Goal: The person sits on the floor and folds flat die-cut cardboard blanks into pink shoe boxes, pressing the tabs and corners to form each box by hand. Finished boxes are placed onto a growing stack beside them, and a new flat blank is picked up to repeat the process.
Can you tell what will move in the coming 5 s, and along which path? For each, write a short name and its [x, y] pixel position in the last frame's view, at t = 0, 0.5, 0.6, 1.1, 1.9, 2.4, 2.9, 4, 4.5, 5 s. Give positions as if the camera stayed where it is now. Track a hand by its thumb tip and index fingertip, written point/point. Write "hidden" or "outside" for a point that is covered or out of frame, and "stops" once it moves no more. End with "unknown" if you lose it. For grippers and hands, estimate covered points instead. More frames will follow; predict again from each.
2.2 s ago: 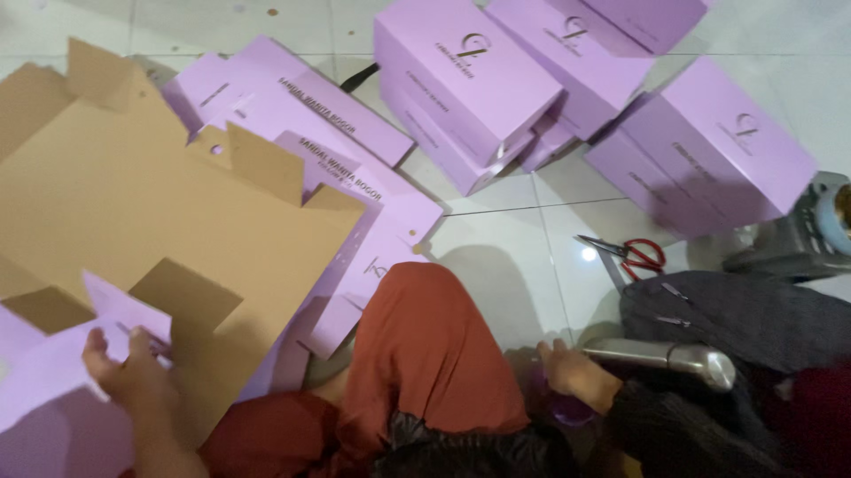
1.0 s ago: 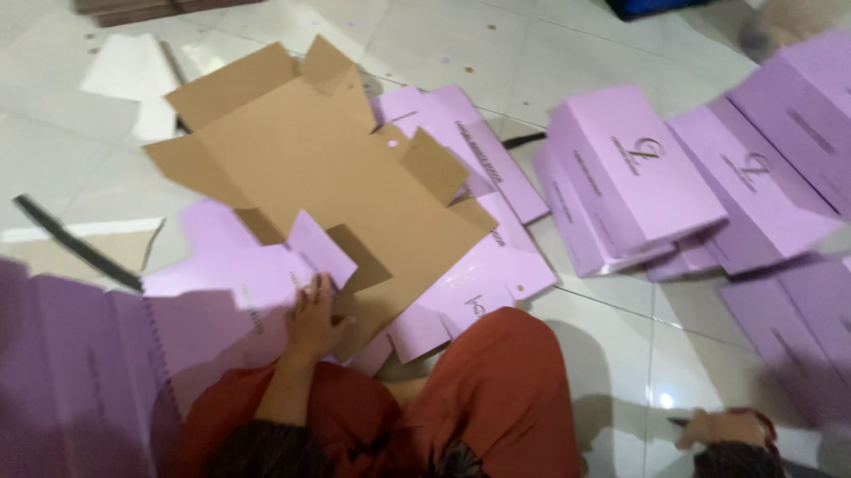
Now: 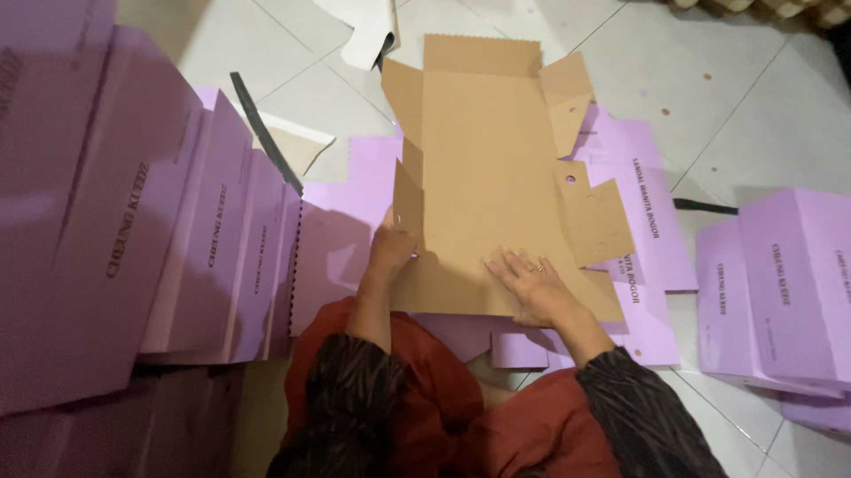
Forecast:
pink cardboard shoe box blank with brown inside: [489, 186] [500, 187] [504, 187] [500, 174] [483, 161] [482, 160] stops
left hand: [409, 234]/[396, 200] [418, 229]/[409, 200] [462, 271]/[457, 245] [445, 274]/[444, 266] [485, 274]/[481, 265] [511, 278]/[504, 280] [493, 262]/[491, 265] [484, 276]/[484, 269] [495, 260]/[487, 261] [491, 255]/[488, 261]
right hand: [518, 317]/[489, 260] [501, 316]/[502, 315] [500, 312]/[507, 315] [551, 306]/[550, 298] [554, 249]/[580, 221] [569, 248]/[577, 226] [574, 240]/[574, 221] [507, 267]/[505, 273] stops

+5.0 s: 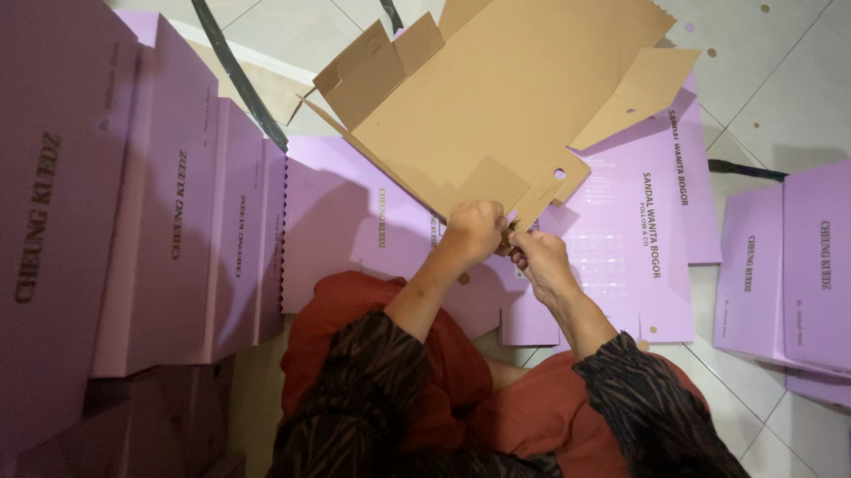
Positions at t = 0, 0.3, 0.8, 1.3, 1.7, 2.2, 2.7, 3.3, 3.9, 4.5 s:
pink cardboard shoe box blank with brown inside: [495, 102] [495, 103] [495, 101] [495, 101] [496, 100] [496, 100] [497, 101] [522, 112] [598, 154] [601, 151]
left hand: [498, 223]/[495, 229] [500, 225]/[495, 229] [503, 220]/[499, 226] [504, 225]/[498, 224] [499, 216]/[496, 220] [498, 231]/[503, 225] [499, 231]/[501, 223] [504, 249]/[525, 239] [506, 251]/[508, 250] [507, 255]/[510, 252]
right hand: [513, 237]/[513, 245] [509, 235]/[510, 244] [510, 238]/[506, 245] [508, 233]/[501, 238] [506, 232]/[501, 237] [506, 233]/[499, 238] [504, 234]/[500, 238] [547, 212]/[551, 207] [523, 259]/[519, 259] [521, 253]/[524, 251]

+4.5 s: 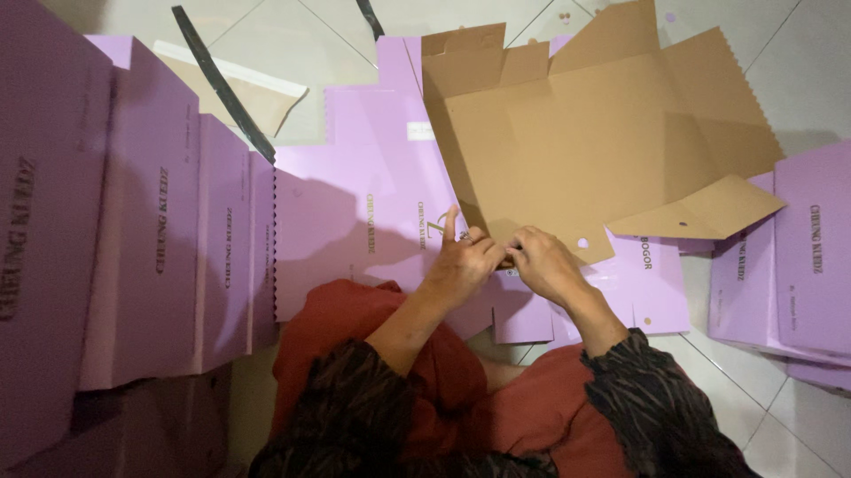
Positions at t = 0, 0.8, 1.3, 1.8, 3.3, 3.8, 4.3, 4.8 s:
pink cardboard shoe box blank with brown inside: [585, 146] [570, 139] [567, 139] [553, 113] [540, 120] [487, 126] [477, 136] [474, 137]
left hand: [497, 255]/[500, 251] [476, 240]/[478, 246] [469, 226]/[470, 226] [461, 207]/[455, 207] [468, 256]/[476, 257] [511, 252]/[482, 245] [484, 242]/[483, 239] [482, 244]/[473, 244]
right hand: [512, 251]/[515, 250] [497, 255]/[495, 238] [529, 217]/[535, 206] [616, 190]/[583, 183] [528, 206]/[523, 197] [511, 217]/[514, 217] [491, 256]/[494, 263] [495, 261]/[491, 265]

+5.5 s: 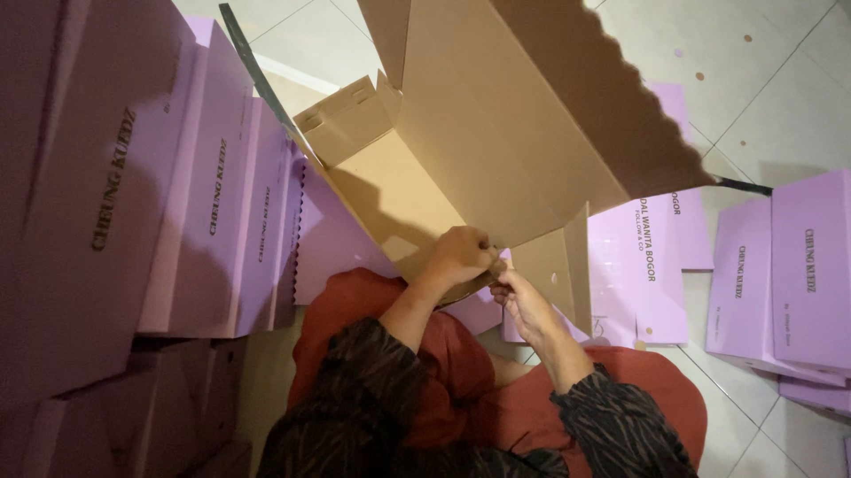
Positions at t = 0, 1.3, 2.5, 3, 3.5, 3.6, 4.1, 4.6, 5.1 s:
pink cardboard shoe box blank with brown inside: [485, 146] [483, 148] [487, 147] [492, 149] [491, 150] [491, 152] [492, 154] [498, 149] [523, 136]
left hand: [493, 257]/[484, 252] [490, 261]/[488, 255] [490, 259]/[488, 257] [497, 259]/[489, 258] [494, 259]/[489, 260] [493, 259]/[490, 259] [490, 258]/[485, 257] [492, 277]/[488, 272] [505, 243]/[504, 222]
right hand: [503, 275]/[495, 273] [499, 274]/[494, 276] [496, 269]/[492, 274] [506, 256]/[498, 281] [506, 261]/[497, 278] [506, 261]/[498, 278] [505, 264]/[500, 278] [507, 253]/[505, 277] [561, 228]/[554, 237]

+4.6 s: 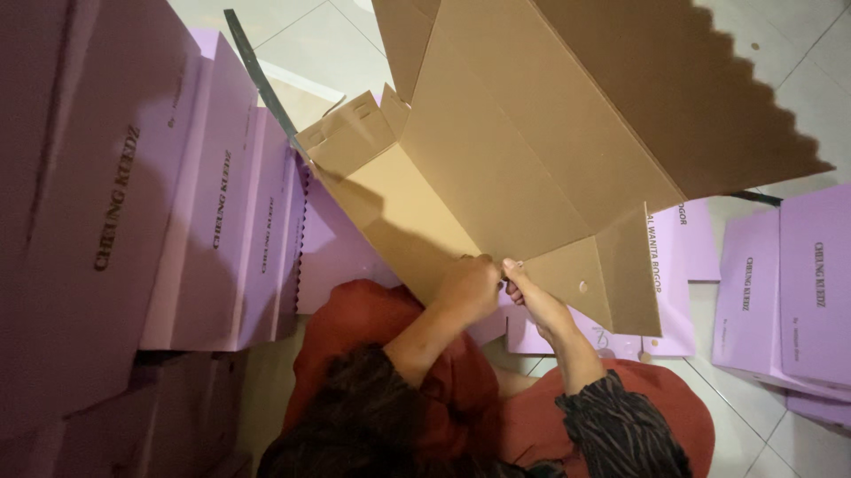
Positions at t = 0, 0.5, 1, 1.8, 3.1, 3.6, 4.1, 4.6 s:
pink cardboard shoe box blank with brown inside: [503, 157] [528, 144] [536, 127] [550, 184] [602, 198] [596, 200] [497, 143] [525, 148]
left hand: [495, 286]/[491, 281] [509, 252]/[508, 232] [473, 229]/[481, 233] [482, 233]/[476, 197] [538, 276]/[511, 264] [549, 296]/[524, 275] [497, 262]/[491, 256] [497, 256]/[501, 263]
right hand: [510, 262]/[508, 286] [565, 237]/[558, 245] [541, 252]/[558, 222] [620, 231]/[618, 220] [665, 241]/[710, 265] [648, 246]/[686, 256] [520, 267]/[530, 270] [533, 252]/[532, 247]

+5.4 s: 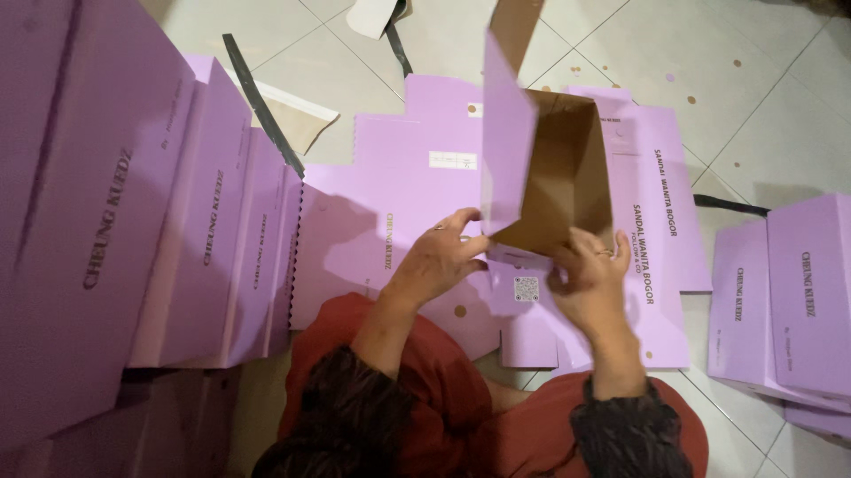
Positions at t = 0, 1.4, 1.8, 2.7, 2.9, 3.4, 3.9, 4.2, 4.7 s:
pink cardboard shoe box blank with brown inside: [539, 159] [582, 172] [581, 172] [518, 182] [525, 186] [554, 189] [560, 184] [527, 162] [497, 158]
left hand: [489, 268]/[488, 246] [496, 271]/[510, 276] [500, 252]/[491, 224] [461, 220]/[455, 189] [469, 226]/[464, 190] [484, 259]/[487, 212] [502, 253]/[503, 243] [491, 245]/[487, 244] [487, 254]/[484, 256]
right hand: [547, 271]/[548, 248] [512, 275]/[517, 259] [511, 276]/[510, 250] [471, 295]/[469, 279] [471, 310]/[479, 286] [506, 268]/[512, 268] [525, 270]/[531, 263] [513, 254]/[533, 255] [505, 257]/[503, 258]

